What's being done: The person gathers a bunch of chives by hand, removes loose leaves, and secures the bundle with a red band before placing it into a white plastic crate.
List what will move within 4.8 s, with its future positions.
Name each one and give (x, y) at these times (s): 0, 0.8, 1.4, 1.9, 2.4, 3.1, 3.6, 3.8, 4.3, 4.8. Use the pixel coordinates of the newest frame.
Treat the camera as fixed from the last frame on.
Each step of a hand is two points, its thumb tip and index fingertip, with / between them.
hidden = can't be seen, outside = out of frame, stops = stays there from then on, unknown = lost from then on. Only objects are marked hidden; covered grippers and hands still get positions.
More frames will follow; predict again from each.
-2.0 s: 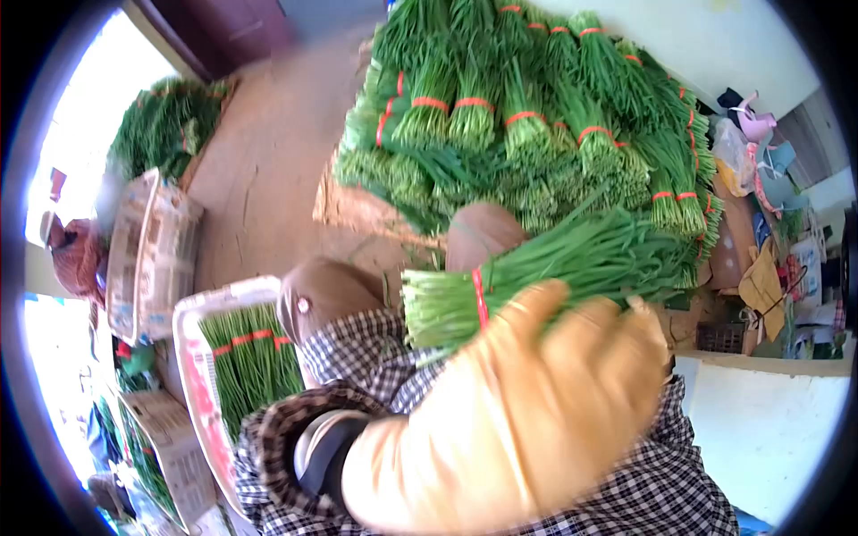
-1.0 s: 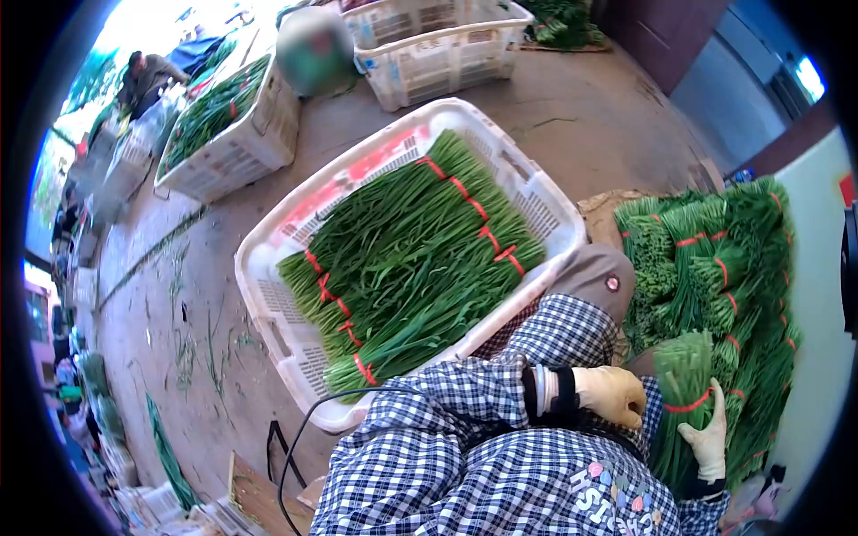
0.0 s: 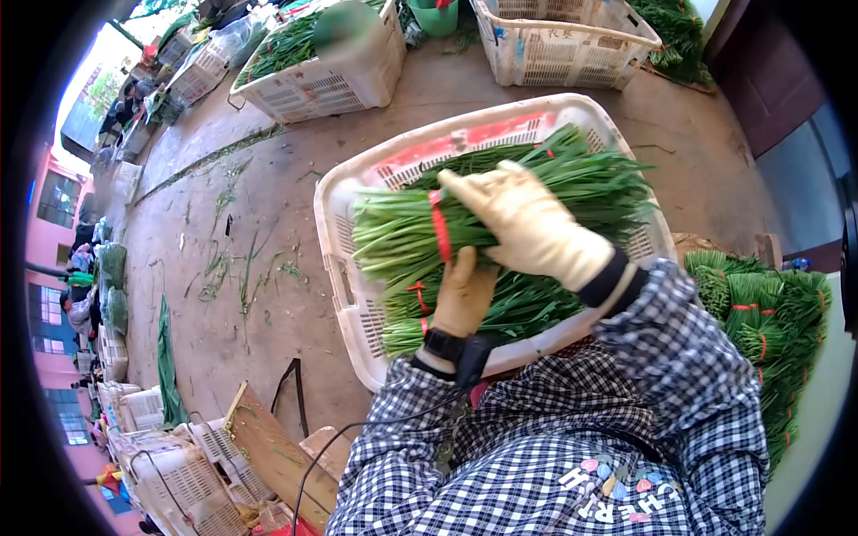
chive bundle with red band: (496, 214) (495, 265) (500, 263) (556, 293) stops
chive bundle with red band: (747, 454) (747, 454) (747, 454) (747, 454) (747, 454) (742, 463) (765, 470) (758, 417) (770, 377) (761, 380)
left hand: (465, 243)/(473, 208) (445, 311)/(442, 254) (449, 315)/(452, 246) (510, 291)/(519, 235) (610, 290)/(647, 247) (681, 425)/(709, 405) (735, 444)/(726, 433) (746, 402)/(729, 423) (737, 405)/(745, 386) (739, 384)/(746, 372)
right hand: (490, 235)/(446, 166) (487, 319)/(460, 266) (525, 295)/(516, 261) (678, 310)/(684, 278) (741, 466)/(749, 463) (728, 467)/(738, 479) (729, 524)/(732, 492) (740, 493)/(736, 448) (764, 398)/(779, 386) (766, 411)/(773, 403)

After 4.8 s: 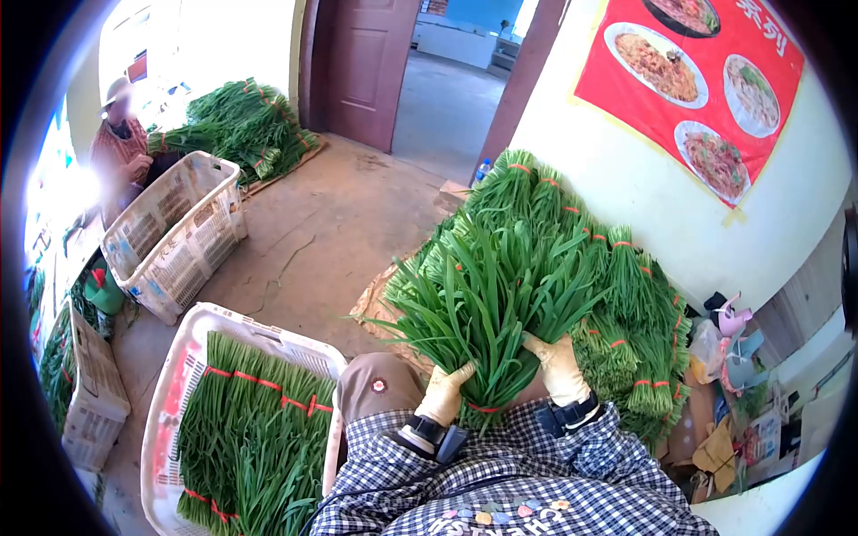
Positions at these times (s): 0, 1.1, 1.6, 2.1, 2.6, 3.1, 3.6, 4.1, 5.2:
chive bundle with red band: (489, 328) (584, 390) (576, 393) (571, 394) (571, 395) (587, 391) (572, 388) (584, 385) (585, 390)
left hand: (473, 358)/(472, 339) (542, 447)/(580, 424) (534, 398)/(535, 356) stops
right hand: (523, 336)/(527, 317) (590, 412)/(577, 399) (602, 419)/(590, 408) (656, 408)/(662, 395) (628, 408)/(629, 402) (612, 410)/(610, 406) (635, 420)/(633, 407) (637, 390)/(633, 386) (574, 411)/(567, 401)

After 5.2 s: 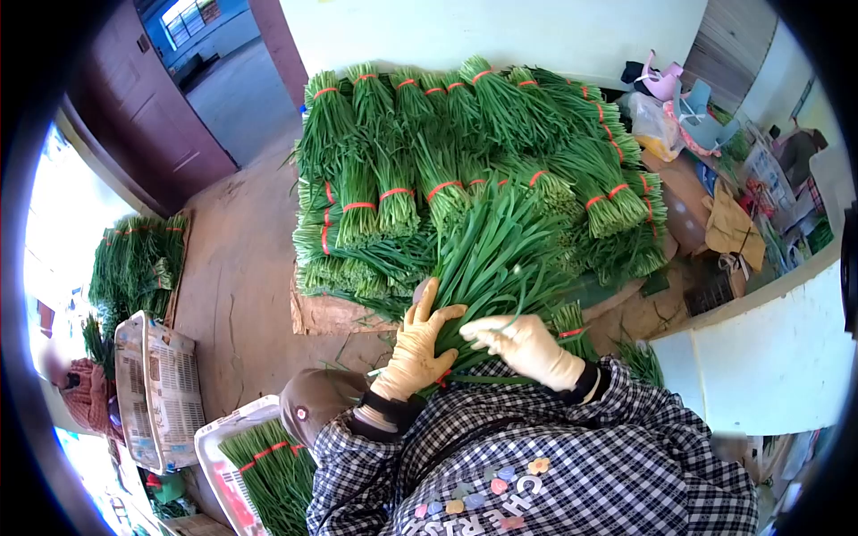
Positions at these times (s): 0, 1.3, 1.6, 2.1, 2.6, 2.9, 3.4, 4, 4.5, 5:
chive bundle with red band: (489, 288) (489, 288) (484, 293) (477, 294) (475, 295) (473, 281) (497, 281) (501, 288) (492, 298) (491, 300)
left hand: (451, 351)/(462, 304) (455, 330)/(456, 288) (445, 325)/(453, 315) (463, 334)/(463, 311) (457, 323)/(456, 309) (457, 323)/(455, 310) (465, 331)/(469, 313) (453, 324)/(458, 310) (450, 327)/(431, 266) (469, 306)/(461, 275)
right hand: (478, 332)/(465, 323) (518, 230)/(516, 221) (520, 277)/(523, 266) (446, 304)/(439, 291) (480, 259)/(458, 269) (462, 314)/(458, 305) (444, 357)/(437, 349) (422, 396)/(409, 391) (668, 370)/(663, 371) (535, 337)/(529, 292)

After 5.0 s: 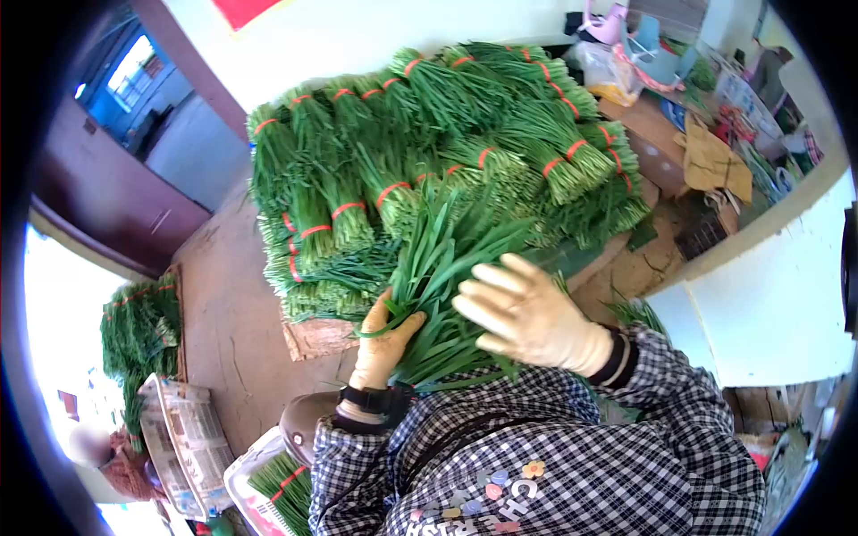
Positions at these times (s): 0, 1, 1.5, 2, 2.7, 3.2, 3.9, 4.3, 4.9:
chive bundle with red band: (442, 301) (382, 322) (363, 337) (369, 323) (373, 328) (392, 325) (374, 371) (222, 405) outside
left hand: (421, 312)/(408, 282) (376, 311)/(379, 295) (374, 316)/(377, 302) (375, 320)/(376, 299) (381, 320)/(377, 295) (415, 321)/(402, 294) (403, 381)/(376, 334) (259, 402)/(263, 379) outside
right hand: (478, 340)/(453, 298) (449, 305)/(426, 273) (375, 288)/(372, 267) (444, 274)/(429, 281) (395, 277)/(396, 273) (479, 352)/(474, 348) (521, 274)/(505, 253) (504, 279)/(482, 258) (360, 356)/(361, 339)

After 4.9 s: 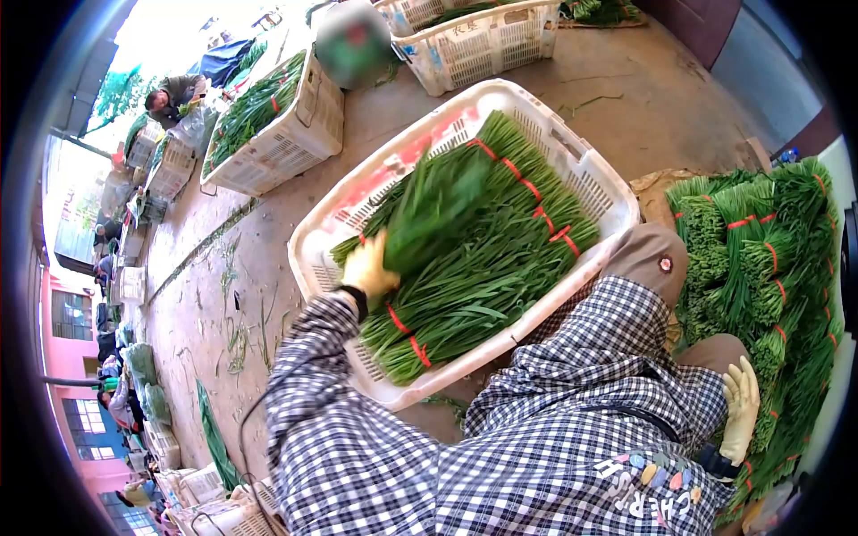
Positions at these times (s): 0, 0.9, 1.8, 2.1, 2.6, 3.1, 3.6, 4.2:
chive bundle with red band: (422, 221) (429, 237) hidden hidden hidden (471, 224) stops
chive bundle with red band: hidden hidden (630, 472) (627, 464) (740, 453) (770, 344) (754, 308) (783, 278)
left hand: (396, 280)/(382, 229) (394, 297)/(381, 255) (702, 387)/(720, 375) (695, 382)/(706, 368) (747, 382)/(736, 377) (743, 305)/(758, 344) (734, 293)/(751, 332) (748, 360)/(760, 303)
right hand: (751, 373)/(744, 355) (735, 354)/(729, 342) (648, 467)/(654, 481) (641, 460)/(653, 478) (726, 472)/(755, 458) (767, 399)/(791, 370) (733, 426)/(737, 418) (788, 366)/(808, 341)

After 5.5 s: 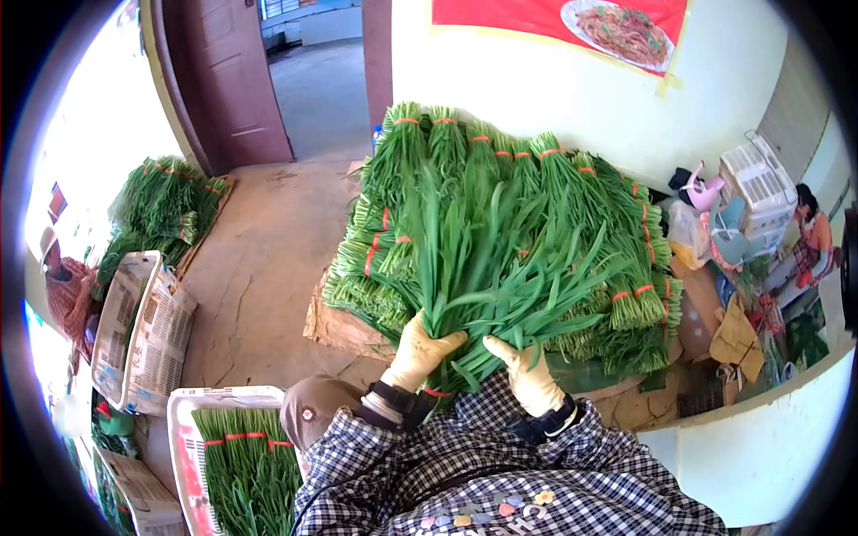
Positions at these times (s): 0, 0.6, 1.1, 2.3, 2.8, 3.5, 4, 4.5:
chive bundle with red band: (476, 295) (529, 326) (522, 325) (521, 319) (517, 319) (519, 322) (526, 327) (529, 330)
left hand: (467, 333)/(458, 301) (500, 332)/(494, 312) (496, 327)/(487, 295) (494, 361)/(502, 329) (496, 360)/(505, 331) (493, 353)/(504, 330) (485, 353)/(504, 329) (485, 351)/(502, 298)
right hand: (493, 336)/(489, 329) (551, 398)/(537, 385) (515, 384)/(514, 371) (537, 342)/(538, 335) (530, 325)/(526, 334) (539, 336)/(534, 330) (506, 395)/(502, 383) (617, 415)/(617, 416)

